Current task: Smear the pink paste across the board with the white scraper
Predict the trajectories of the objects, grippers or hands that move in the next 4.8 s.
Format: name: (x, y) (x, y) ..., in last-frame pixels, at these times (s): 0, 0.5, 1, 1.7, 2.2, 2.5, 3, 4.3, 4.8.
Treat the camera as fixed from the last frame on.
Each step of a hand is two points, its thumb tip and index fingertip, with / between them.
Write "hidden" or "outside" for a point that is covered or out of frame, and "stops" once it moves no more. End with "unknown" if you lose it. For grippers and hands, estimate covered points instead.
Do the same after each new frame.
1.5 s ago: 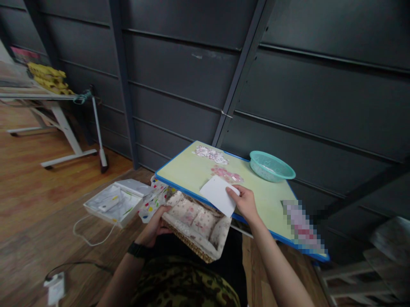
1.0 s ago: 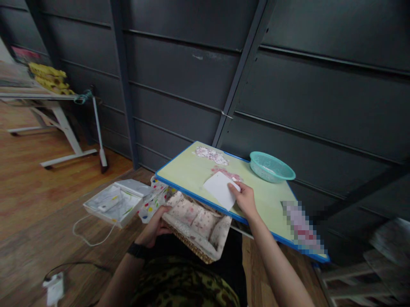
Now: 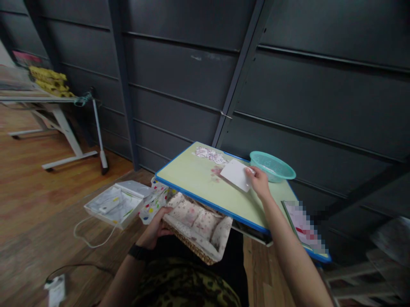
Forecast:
white plastic scraper: (236, 175) (226, 176) (229, 182) (221, 183) (220, 184) (221, 185) (218, 185) (216, 194) (229, 173)
right hand: (245, 168)/(244, 170) (233, 170)/(231, 173) (236, 173)/(234, 176) (229, 175)/(227, 176) (228, 176)/(226, 178) (229, 177)/(227, 178) (227, 177)/(225, 178) (223, 185)/(221, 187) (239, 166)/(237, 170)

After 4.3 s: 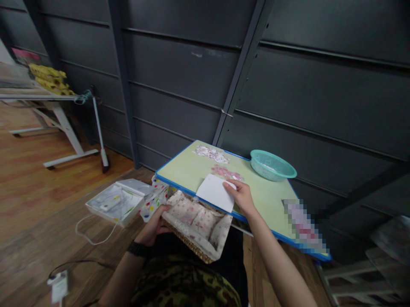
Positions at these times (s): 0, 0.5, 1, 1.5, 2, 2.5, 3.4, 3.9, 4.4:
white plastic scraper: (216, 193) (229, 171) (231, 179) (226, 177) (225, 181) (220, 186) (221, 177) (215, 188) (236, 177)
right hand: (223, 183)/(222, 185) (239, 165)/(237, 168) (241, 169)/(239, 173) (234, 171)/(234, 174) (231, 173)/(234, 177) (226, 180)/(233, 182) (228, 172)/(229, 175) (222, 178)/(223, 179) (247, 169)/(244, 171)

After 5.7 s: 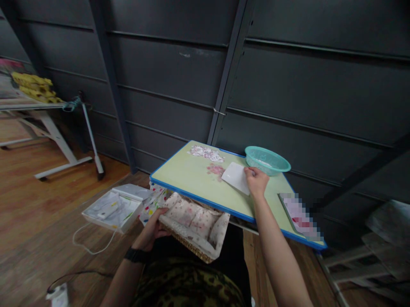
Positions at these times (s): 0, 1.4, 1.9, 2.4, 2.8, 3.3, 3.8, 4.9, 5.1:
white plastic scraper: (236, 177) (230, 177) (230, 177) (228, 182) (227, 183) (216, 184) (229, 173) (223, 174) (223, 175)
right hand: (248, 167)/(244, 169) (238, 167)/(237, 170) (236, 169)/(237, 173) (232, 173)/(237, 177) (230, 175)/(237, 178) (223, 175)/(226, 178) (239, 167)/(236, 169) (232, 169)/(229, 172) (233, 169)/(230, 172)

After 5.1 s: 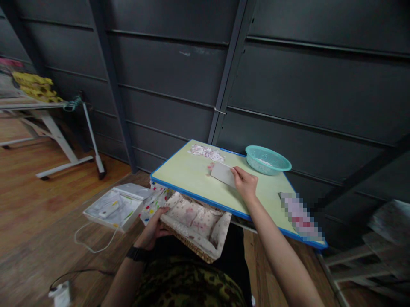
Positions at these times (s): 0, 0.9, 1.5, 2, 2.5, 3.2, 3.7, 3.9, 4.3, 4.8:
white plastic scraper: (224, 174) (225, 177) (225, 177) (221, 177) (217, 180) (211, 186) (232, 168) (244, 168) (243, 176) (234, 176)
right hand: (233, 168)/(230, 172) (235, 170)/(233, 173) (234, 173)/(232, 177) (230, 170)/(228, 173) (222, 172)/(224, 174) (217, 178)/(219, 180) (244, 163)/(241, 167) (258, 163)/(254, 166) (256, 168)/(253, 171) (248, 165)/(245, 169)

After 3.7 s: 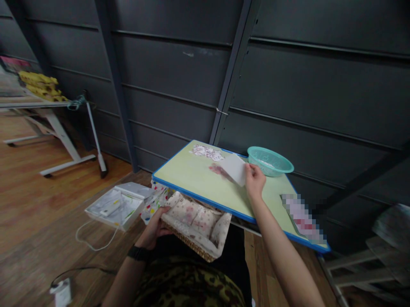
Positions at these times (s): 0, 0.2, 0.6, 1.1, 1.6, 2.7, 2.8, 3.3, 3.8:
white plastic scraper: (234, 169) (246, 169) (244, 177) (235, 177) (234, 175) (233, 176) stops
right hand: (246, 164)/(242, 167) (259, 164)/(255, 167) (257, 169)/(255, 172) (249, 166)/(246, 170) (244, 165)/(241, 170) (241, 166)/(239, 171) (239, 166)/(238, 171) (237, 168)/(236, 172) (236, 168)/(236, 173)

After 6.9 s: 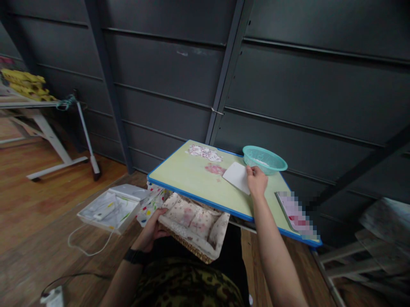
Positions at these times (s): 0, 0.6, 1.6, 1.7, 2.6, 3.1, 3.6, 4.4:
white plastic scraper: (237, 177) (233, 175) (217, 183) (217, 182) (206, 191) (250, 166) (249, 180) (242, 181)
right hand: (248, 165)/(246, 171) (242, 165)/(241, 171) (222, 174)/(225, 177) (223, 173)/(225, 176) (210, 181)/(214, 184) (255, 165)/(259, 166) (260, 184)/(258, 179) (251, 183)/(248, 181)

